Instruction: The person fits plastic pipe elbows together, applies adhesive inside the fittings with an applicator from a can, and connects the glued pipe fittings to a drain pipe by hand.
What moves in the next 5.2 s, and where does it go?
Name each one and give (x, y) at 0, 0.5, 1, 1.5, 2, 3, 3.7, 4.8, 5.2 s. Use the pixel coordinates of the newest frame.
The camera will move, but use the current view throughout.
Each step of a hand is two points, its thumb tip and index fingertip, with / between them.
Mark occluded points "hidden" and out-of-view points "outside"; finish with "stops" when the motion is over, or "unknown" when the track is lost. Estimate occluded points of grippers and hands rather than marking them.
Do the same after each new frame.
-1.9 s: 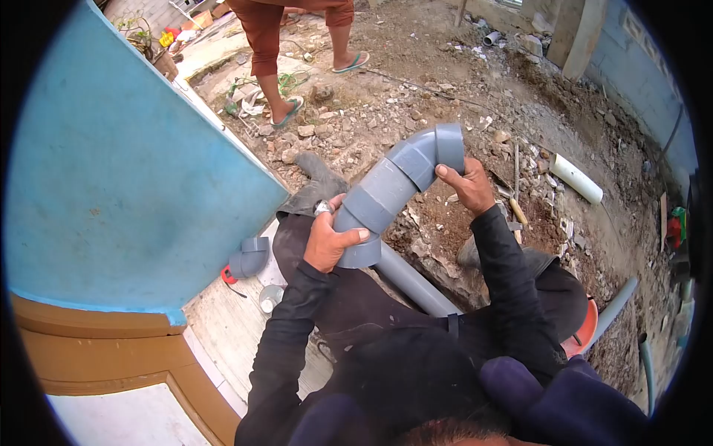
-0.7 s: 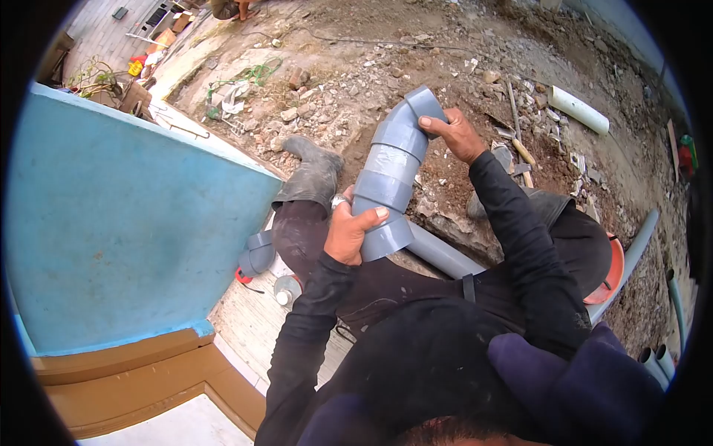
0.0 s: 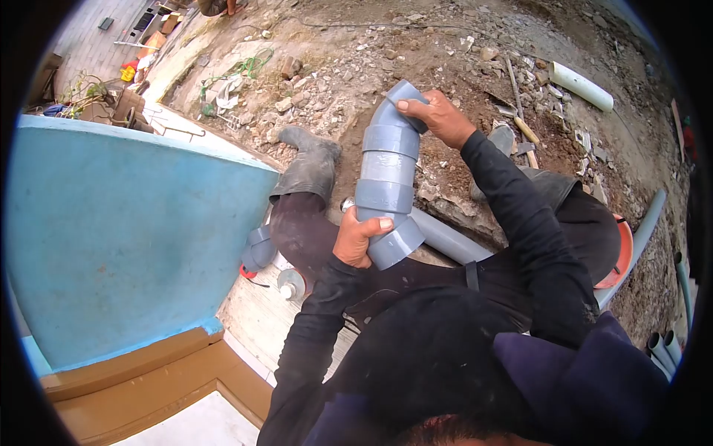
grey PVC double-elbow pipe assembly: (388, 169) (390, 172) (386, 167) (403, 154) (384, 167) (377, 168) (380, 152) (361, 168) (361, 168)
left hand: (388, 221)/(391, 197) (389, 218)/(392, 198) (385, 207)/(387, 188) (391, 189)/(389, 178) (377, 200)/(373, 185) (376, 198)/(364, 187) (382, 176)/(372, 167) (372, 182)/(362, 183) (374, 181)/(366, 183)
right hand: (398, 104)/(407, 123) (399, 111)/(405, 128) (395, 110)/(405, 126) (418, 99)/(419, 112) (401, 120)/(406, 132) (390, 126)/(397, 136) (390, 112)/(394, 118) (359, 132)/(364, 141) (356, 138)/(361, 144)

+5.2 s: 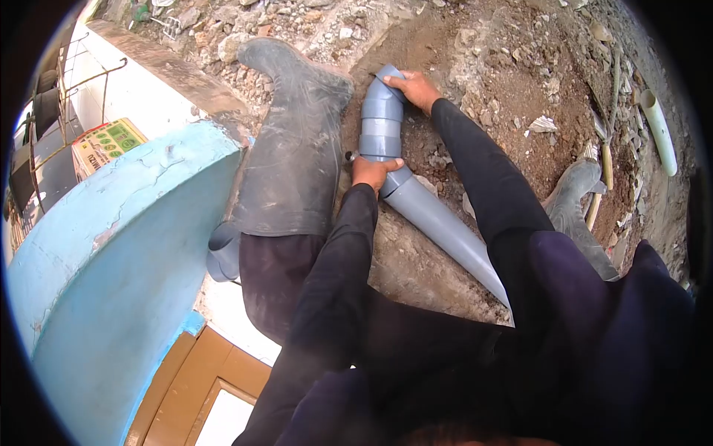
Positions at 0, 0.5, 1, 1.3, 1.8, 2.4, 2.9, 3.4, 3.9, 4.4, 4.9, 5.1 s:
left hand: (401, 163)/(385, 153) (397, 164)/(375, 162) (400, 166)/(384, 160) (400, 165)/(384, 160) (397, 165)/(378, 164) (398, 165)/(378, 162) (399, 168)/(382, 164) (400, 161)/(372, 168) (403, 163)/(367, 165) (400, 165)/(363, 157) (397, 165)/(357, 158) (399, 163)/(363, 159)
right hand: (382, 77)/(385, 81) (369, 84)/(376, 85) (385, 75)/(384, 76) (372, 71)/(385, 79) (374, 73)/(375, 82) (370, 73)/(379, 78) (379, 72)/(380, 76) (458, 73)/(454, 69) (369, 78)/(379, 82) (368, 73)/(379, 75) (363, 77)/(374, 77) (374, 69)/(381, 78)

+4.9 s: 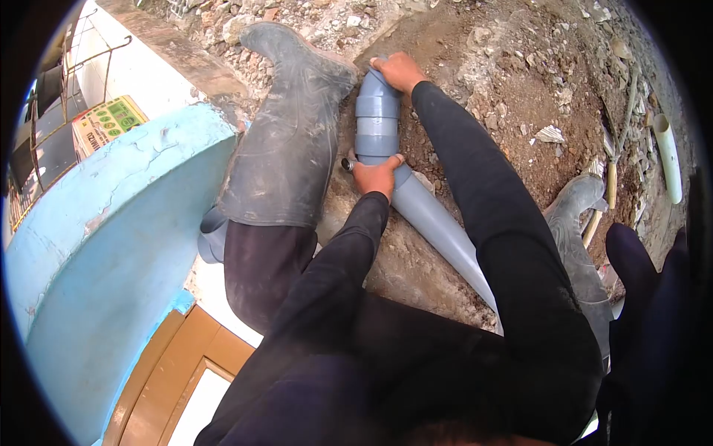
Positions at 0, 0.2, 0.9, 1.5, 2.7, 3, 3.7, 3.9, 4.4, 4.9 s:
grey PVC double-elbow pipe assembly: (378, 127) (379, 128) (377, 129) (378, 129) (377, 128) (378, 130) (379, 130) (379, 129) (377, 141) (395, 165)
left hand: (395, 159)/(355, 148) (397, 158)/(361, 151) (399, 161)/(352, 153) (404, 157)/(374, 162) (390, 146)/(375, 144) (390, 148)/(360, 147) (393, 152)/(366, 147) (394, 150)/(350, 144) (412, 167)/(358, 154) (393, 192)/(382, 182)
right hand: (368, 67)/(379, 68) (379, 60)/(386, 70) (367, 70)/(381, 68) (478, 40)/(462, 44) (380, 53)/(387, 61) (382, 60)/(389, 65) (382, 59)/(391, 67) (380, 56)/(388, 65) (598, 120)/(595, 115) (596, 192)/(599, 189)

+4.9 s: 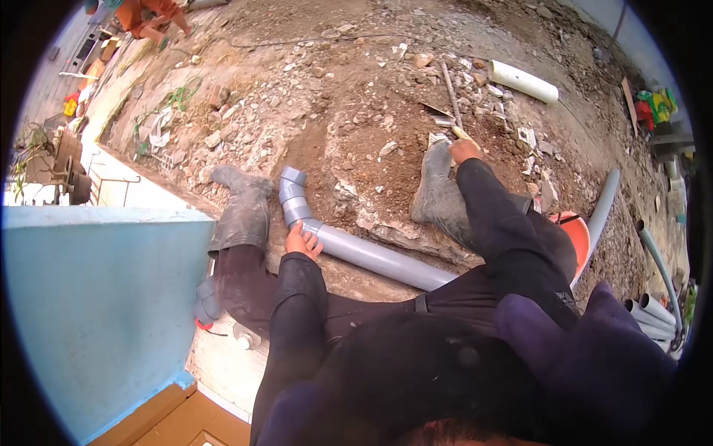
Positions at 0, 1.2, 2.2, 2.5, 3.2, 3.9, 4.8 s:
grey PVC double-elbow pipe assembly: (295, 205) (282, 225) (297, 208) (297, 210) (297, 210) (295, 211) (304, 176)
left hand: (298, 218)/(301, 229) (272, 336)/(231, 355) (345, 232)/(342, 248) (348, 235)/(342, 249) (351, 235)/(341, 252) (351, 235)/(343, 251) (356, 242)/(345, 257)
right hand: (450, 151)/(454, 149) (342, 234)/(343, 225) (279, 175)/(290, 174) (279, 173)/(290, 173) (280, 171)/(287, 173) (279, 170)/(285, 172) (296, 134)/(300, 133)

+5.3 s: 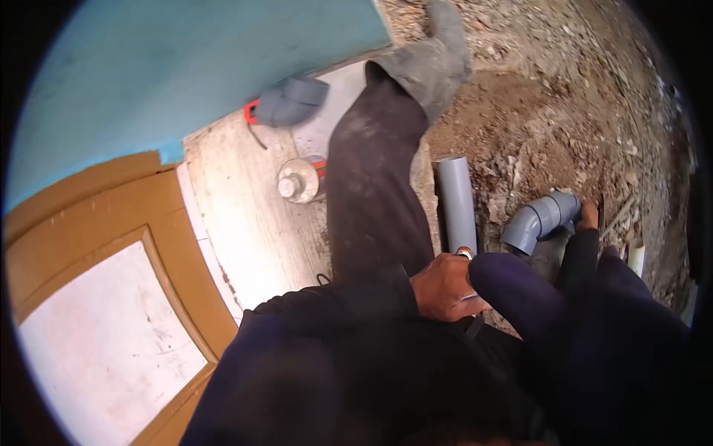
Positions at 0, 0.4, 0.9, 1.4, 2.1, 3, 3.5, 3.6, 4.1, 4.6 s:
metal can of pipe adhesive: (302, 180) (302, 180) (303, 182) (299, 182) (298, 226) (511, 219) (506, 169) (514, 161) (517, 125) (459, 56)
white can cap with applicator brush: (289, 186) (289, 186) (289, 186) (288, 184) (273, 276) (516, 234) (526, 189) (544, 177) (580, 147) (482, 168)
left hand: (487, 303)/(503, 283) (313, 225)/(257, 205) (321, 200)/(262, 179) (320, 194)/(266, 171) (373, 242)/(163, 199) (506, 243)/(464, 141) (496, 202)/(511, 85) (498, 191)/(512, 68) (506, 168)/(510, 38) (479, 94)/(459, 22)
right hand: (585, 196)/(581, 198) (586, 198)/(596, 202) (457, 193)/(463, 171) (470, 192)/(482, 185) (297, 274)/(275, 236) (629, 193)/(633, 185) (518, 202)/(530, 161) (538, 185)/(554, 141) (601, 153)/(578, 133) (481, 169)/(487, 164)

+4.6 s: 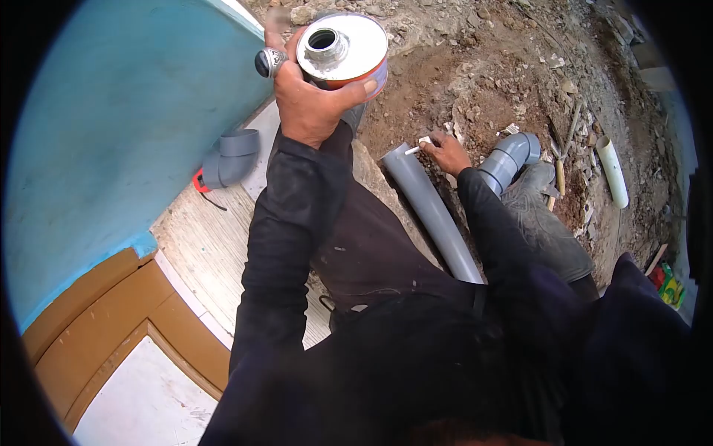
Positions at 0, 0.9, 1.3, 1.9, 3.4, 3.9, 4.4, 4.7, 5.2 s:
metal can of pipe adhesive: (343, 58) (354, 54) (358, 46) (378, 64) (339, 42) (337, 39) (353, 43) (360, 43) (361, 42)
white can cap with applicator brush: (421, 145) (404, 145) (416, 138) (501, 59) (395, 150) (402, 144) (407, 140) (410, 138) (414, 131)
left hand: (372, 81)/(332, 29) (382, 75)/(351, 22) (387, 71)/(348, 13) (384, 96)/(345, 6) (369, 54)/(332, 17) (364, 56)/(336, 23) (374, 67)/(352, 30) (385, 65)/(360, 32) (385, 64)/(359, 33)
right hand: (421, 146)/(425, 139) (401, 150)/(409, 140) (413, 142)/(423, 137) (513, 68)/(512, 40) (396, 156)/(399, 140) (382, 137)/(386, 131) (397, 137)/(397, 135) (410, 136)/(411, 135) (414, 127)/(414, 123)

